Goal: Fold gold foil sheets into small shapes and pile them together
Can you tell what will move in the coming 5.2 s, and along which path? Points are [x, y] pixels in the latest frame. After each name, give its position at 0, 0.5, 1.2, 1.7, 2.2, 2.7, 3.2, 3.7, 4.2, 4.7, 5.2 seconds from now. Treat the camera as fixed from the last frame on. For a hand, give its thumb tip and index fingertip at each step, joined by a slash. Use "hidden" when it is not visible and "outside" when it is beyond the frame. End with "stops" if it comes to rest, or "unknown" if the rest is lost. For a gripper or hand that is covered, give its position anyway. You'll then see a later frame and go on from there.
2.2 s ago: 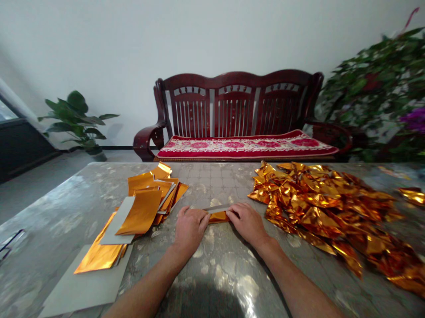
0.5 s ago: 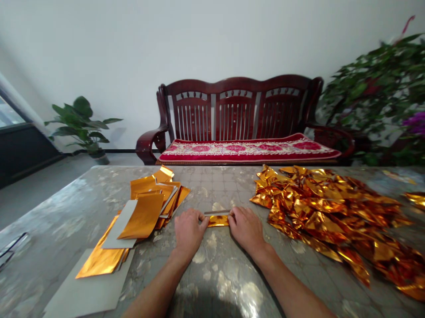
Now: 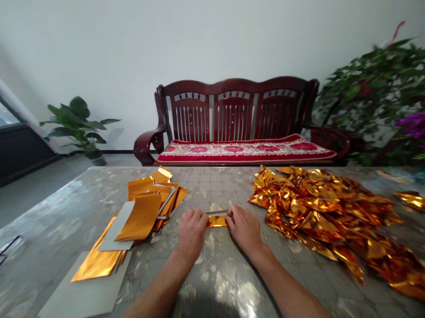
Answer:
left hand: [208, 222]/[207, 223] [214, 238]/[220, 225] [206, 244]/[211, 229] [204, 231]/[210, 227] [208, 229]/[207, 228] [207, 227]/[210, 226] [202, 225]/[210, 225] [201, 225]/[209, 225] [202, 225]/[208, 226] [205, 221]/[204, 221] [206, 223]/[204, 221]
right hand: [229, 217]/[230, 216] [226, 216]/[228, 216] [228, 216]/[229, 215] [216, 228]/[217, 230] [217, 222]/[219, 226] [217, 223]/[217, 225] [217, 220]/[220, 224] stops

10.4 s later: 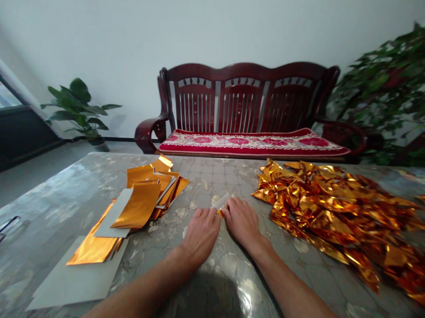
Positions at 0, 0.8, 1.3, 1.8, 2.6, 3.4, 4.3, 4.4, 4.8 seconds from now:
left hand: [217, 223]/[219, 220] [208, 215]/[208, 214] [208, 212]/[209, 213] [209, 216]/[212, 211] [213, 221]/[216, 209] [215, 222]/[213, 224] [210, 224]/[212, 225] [209, 222]/[212, 224] [208, 219]/[210, 220]
right hand: [225, 208]/[228, 210] [236, 214]/[225, 214] [225, 215]/[224, 212] [232, 216]/[221, 209] [225, 214]/[216, 213] [220, 222]/[219, 222] [219, 217]/[223, 222] stops

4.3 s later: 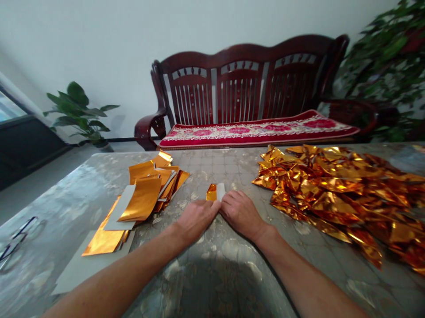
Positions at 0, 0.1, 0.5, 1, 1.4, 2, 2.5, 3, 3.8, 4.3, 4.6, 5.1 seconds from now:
left hand: [211, 213]/[213, 213] [210, 211]/[213, 212] [209, 208]/[211, 210] [209, 206]/[213, 204] [210, 207]/[214, 203] [211, 205]/[217, 199] [215, 205]/[213, 208] [216, 206]/[218, 206] [218, 207]/[218, 210] stops
right hand: [219, 206]/[224, 210] [219, 206]/[223, 209] [219, 207]/[222, 209] [220, 207]/[222, 207] [219, 205]/[222, 207] [219, 208]/[220, 201] [223, 200]/[223, 202] [226, 201]/[227, 203] [225, 205]/[226, 205] stops

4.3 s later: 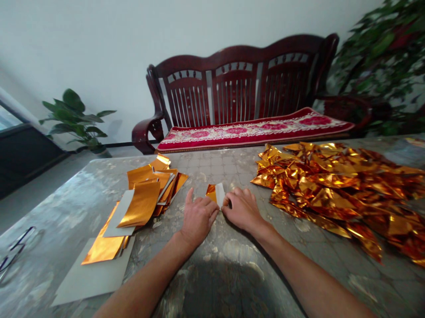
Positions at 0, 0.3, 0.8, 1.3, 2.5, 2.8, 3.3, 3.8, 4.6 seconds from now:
small folded gold foil sheet: [216, 194] [216, 194] [217, 194] [217, 194] [216, 194] [216, 193] [214, 196] [213, 200] [215, 211]
left hand: [218, 209]/[217, 212] [217, 208]/[217, 211] [217, 207]/[215, 210] [215, 204]/[215, 208] [213, 205]/[215, 201] [209, 204]/[215, 199] [212, 204]/[209, 208] [217, 211]/[213, 214] [214, 213]/[213, 210]

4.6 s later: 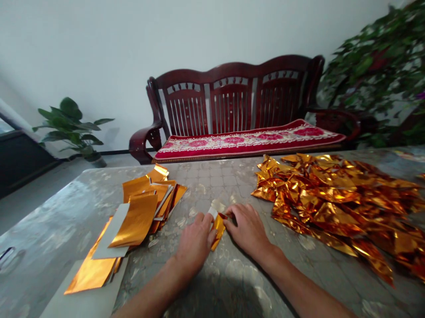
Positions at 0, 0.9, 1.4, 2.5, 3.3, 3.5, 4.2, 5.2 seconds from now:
left hand: [215, 229]/[214, 226] [218, 229]/[217, 216] [221, 229]/[217, 217] [220, 229]/[217, 216] [218, 228]/[218, 211] [220, 228]/[221, 219] [217, 231]/[220, 220] [211, 243]/[219, 230]
right hand: [227, 219]/[228, 217] [227, 215]/[230, 218] [227, 215]/[227, 216] [221, 220]/[222, 225] [220, 227]/[220, 228] [221, 227]/[219, 227] [222, 218]/[217, 213] [224, 223]/[219, 224]

